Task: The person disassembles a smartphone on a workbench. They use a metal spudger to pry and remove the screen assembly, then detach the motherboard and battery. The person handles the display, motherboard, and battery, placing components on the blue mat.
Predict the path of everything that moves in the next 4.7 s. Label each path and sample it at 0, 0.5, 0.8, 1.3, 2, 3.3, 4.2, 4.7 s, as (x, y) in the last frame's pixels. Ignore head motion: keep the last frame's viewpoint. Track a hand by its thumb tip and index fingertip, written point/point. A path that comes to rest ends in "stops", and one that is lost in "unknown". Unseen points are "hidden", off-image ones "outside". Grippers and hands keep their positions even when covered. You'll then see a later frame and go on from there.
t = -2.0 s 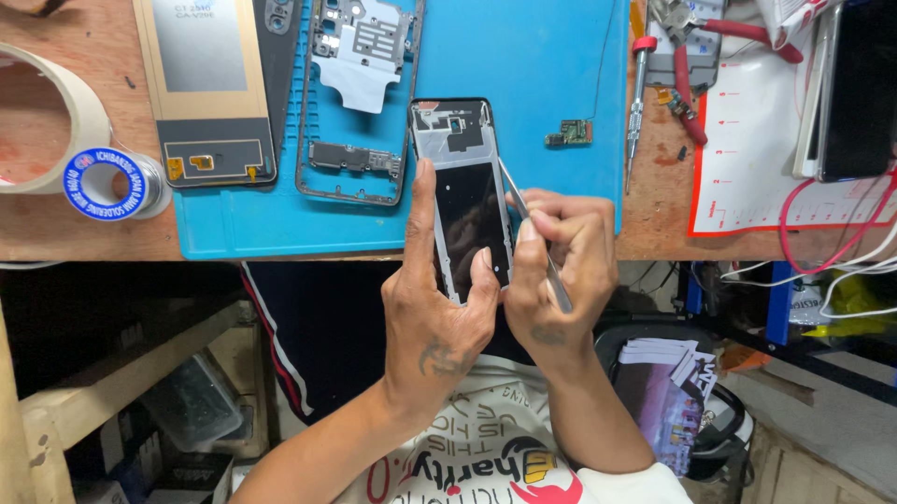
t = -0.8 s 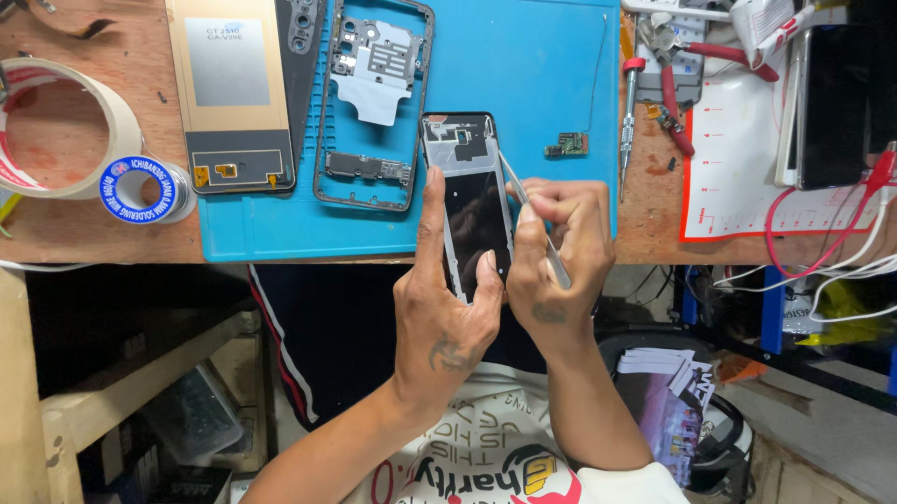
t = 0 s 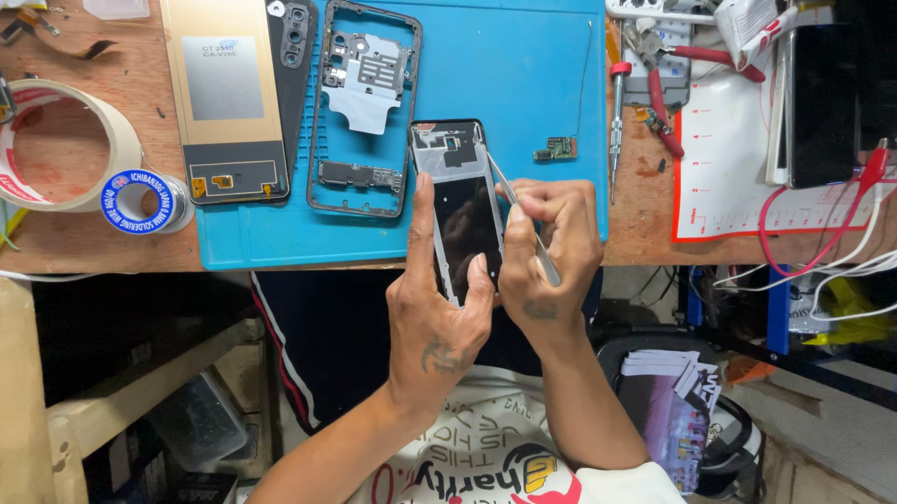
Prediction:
opened smartphone chassis: (458, 216) (456, 216) (457, 214) (455, 216) (459, 216) (489, 265) (474, 257) (478, 258)
metal spudger: (524, 220) (527, 229) (523, 203) (525, 212) (530, 224) (584, 226) (592, 212) (552, 210)
left hand: (475, 261)/(415, 170) (472, 265)/(412, 172) (473, 264)/(415, 173) (473, 264)/(412, 173) (475, 261)/(412, 171) (495, 329)/(436, 227) (488, 320)/(423, 220) (483, 320)/(441, 225)
right hand: (523, 212)/(527, 211) (525, 215)/(529, 220) (522, 193)/(525, 196) (524, 201)/(527, 203) (527, 211)/(529, 213) (551, 190)/(538, 240) (523, 200)/(519, 192) (516, 186)/(528, 200)

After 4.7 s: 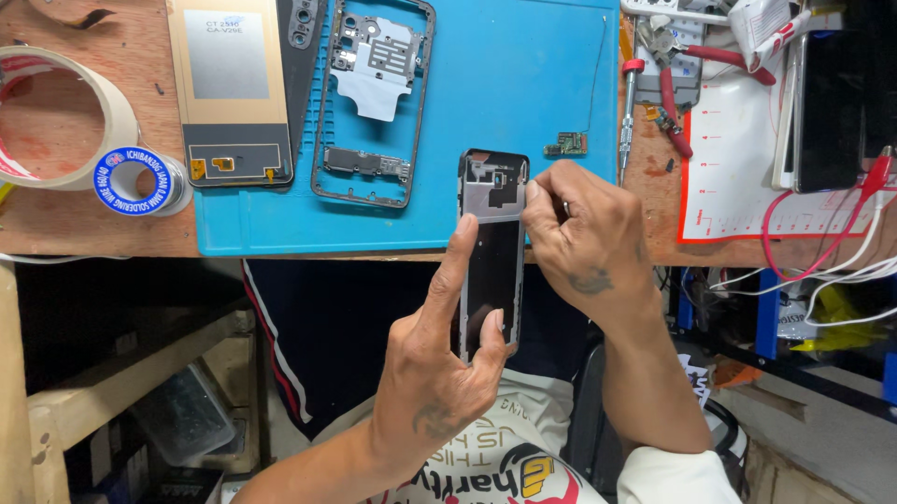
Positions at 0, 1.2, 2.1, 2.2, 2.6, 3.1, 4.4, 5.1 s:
opened smartphone chassis: (492, 255) (476, 267) (489, 278) (490, 279) (493, 278) (495, 278) (500, 275) (470, 265)
metal spudger: (566, 209) (620, 223) (596, 208) (591, 206) (594, 201) (605, 202) (609, 190) (616, 226)
left hand: (494, 318)/(457, 219) (481, 332)/(422, 225) (493, 339)/(464, 244) (491, 340)/(464, 247) (491, 341)/(470, 243) (492, 344)/(469, 242) (482, 337)/(485, 244) (474, 326)/(433, 220)
right hand: (531, 183)/(542, 198) (555, 199)/(547, 197) (537, 199)/(539, 204) (537, 202)/(538, 204) (543, 207)/(544, 214) (552, 214)/(561, 225) (553, 204)/(558, 210) (646, 214)/(610, 227)

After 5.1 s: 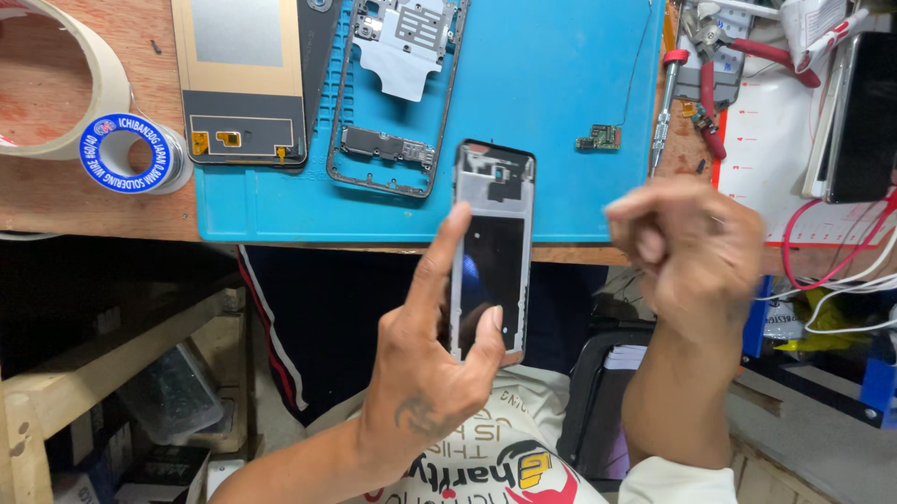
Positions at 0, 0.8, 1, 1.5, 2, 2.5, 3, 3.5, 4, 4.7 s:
opened smartphone chassis: (492, 252) (490, 261) (492, 264) (493, 260) (495, 262) (494, 258) (505, 267) (517, 270) (519, 273) (512, 269)
metal spudger: (649, 219) (664, 277) (606, 274) (581, 264) (578, 264) (690, 232) (599, 195) (610, 192) (621, 193) (642, 184)
left hand: (493, 316)/(455, 201) (497, 316)/(445, 211) (500, 314)/(443, 212) (503, 315)/(445, 216) (506, 316)/(447, 215) (504, 313)/(447, 211) (506, 331)/(473, 238) (506, 335)/(497, 239) (509, 340)/(495, 239) (507, 338)/(481, 228)
right hand: (686, 208)/(641, 219) (675, 278)/(629, 230) (567, 240)/(576, 231) (548, 230)/(558, 223) (554, 220)/(558, 215) (650, 219)/(610, 212) (555, 197)/(557, 199) (564, 203)/(574, 212) (573, 208)/(587, 219) (580, 202)/(583, 204)

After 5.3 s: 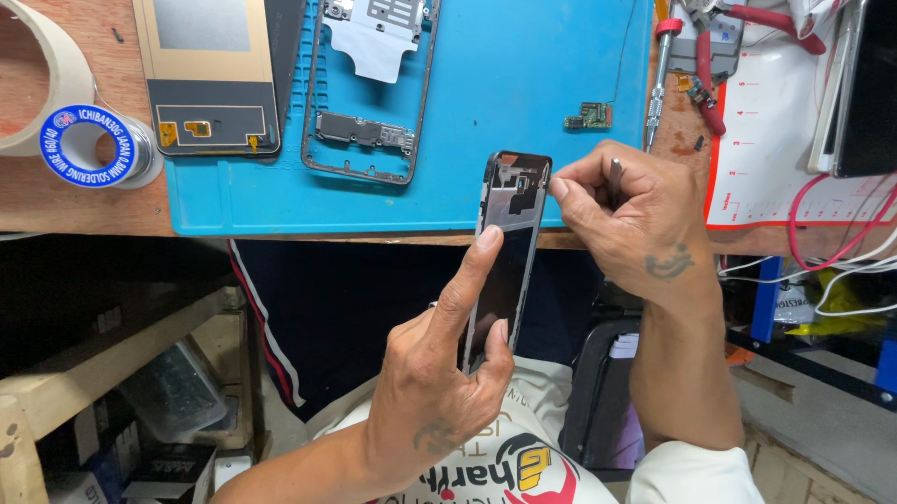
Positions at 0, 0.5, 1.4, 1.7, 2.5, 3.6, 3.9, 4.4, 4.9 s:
opened smartphone chassis: (506, 262) (512, 262) (499, 256) (494, 252) (481, 248) (515, 265) (516, 263) (506, 258) (497, 257)
metal spudger: (615, 179) (616, 174) (583, 209) (580, 211) (587, 252) (624, 178) (625, 183) (578, 211) (579, 231)
left hand: (499, 330)/(480, 231) (501, 329)/(486, 228) (495, 326)/(471, 221) (490, 325)/(463, 222) (486, 313)/(447, 208) (502, 330)/(492, 235) (498, 332)/(491, 235) (496, 325)/(480, 225) (493, 328)/(467, 222)
right hand: (559, 183)/(562, 190) (562, 186)/(573, 199) (554, 181)/(563, 184) (554, 181)/(563, 184) (556, 219)/(565, 220) (567, 182)/(579, 198) (573, 183)/(587, 199) (561, 186)/(578, 192) (562, 199)/(573, 198)

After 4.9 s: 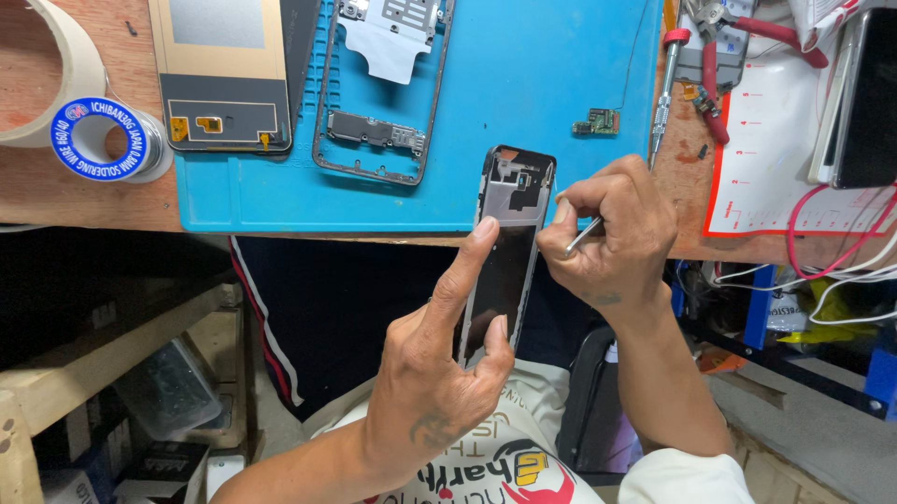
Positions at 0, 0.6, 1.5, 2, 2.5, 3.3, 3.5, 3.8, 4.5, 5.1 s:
opened smartphone chassis: (505, 258) (500, 254) (476, 251) (487, 270) (501, 271) (481, 262) (475, 261) (468, 260) (497, 283) (352, 307)
metal spudger: (584, 234) (578, 297) (575, 405) (620, 185) (575, 199) (604, 198) (697, 233) (637, 346) (631, 203) (579, 251)
left hand: (499, 328)/(477, 222) (497, 328)/(470, 217) (474, 315)/(429, 193) (479, 342)/(449, 213) (491, 345)/(477, 222) (478, 324)/(451, 195) (469, 320)/(434, 194) (461, 310)/(423, 192) (481, 342)/(441, 204) (358, 373)/(281, 239)
right hand: (568, 202)/(579, 201) (560, 251)/(565, 248) (556, 407)/(565, 392) (570, 185)/(569, 179) (560, 189)/(571, 178) (587, 174)/(590, 188) (638, 231)/(635, 254) (575, 370)/(584, 363) (567, 225)/(573, 187) (579, 191)/(561, 134)

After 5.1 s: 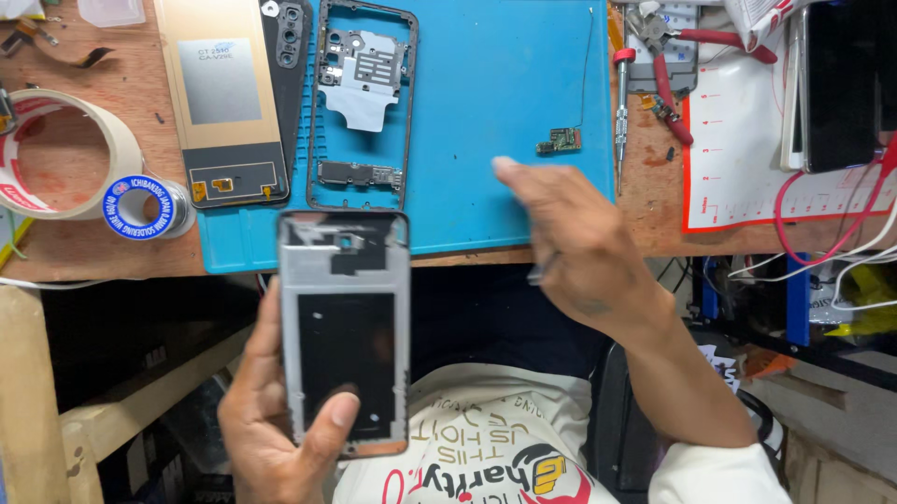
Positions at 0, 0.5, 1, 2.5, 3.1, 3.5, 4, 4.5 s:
opened smartphone chassis: (345, 333) (302, 304) (274, 297) (254, 372) (331, 317) (438, 337) (497, 262) (443, 225)
metal spudger: (544, 266) hidden hidden hidden (491, 348) (551, 276) (668, 284) (568, 349)
left hand: (350, 390)/(283, 280) (307, 365)/(239, 258) (288, 361)/(206, 257) (269, 431)/(180, 339) (329, 372)/(272, 264) (392, 399)/(414, 272) (329, 308)/(373, 254) (419, 225)/(467, 192)
right hand: (538, 213)/(512, 167) (546, 458)/(485, 419) (501, 342)/(471, 294) (431, 362)/(406, 333) (480, 348)/(469, 338) (533, 252)/(518, 264) (595, 273)/(607, 257) (516, 310)/(518, 288)

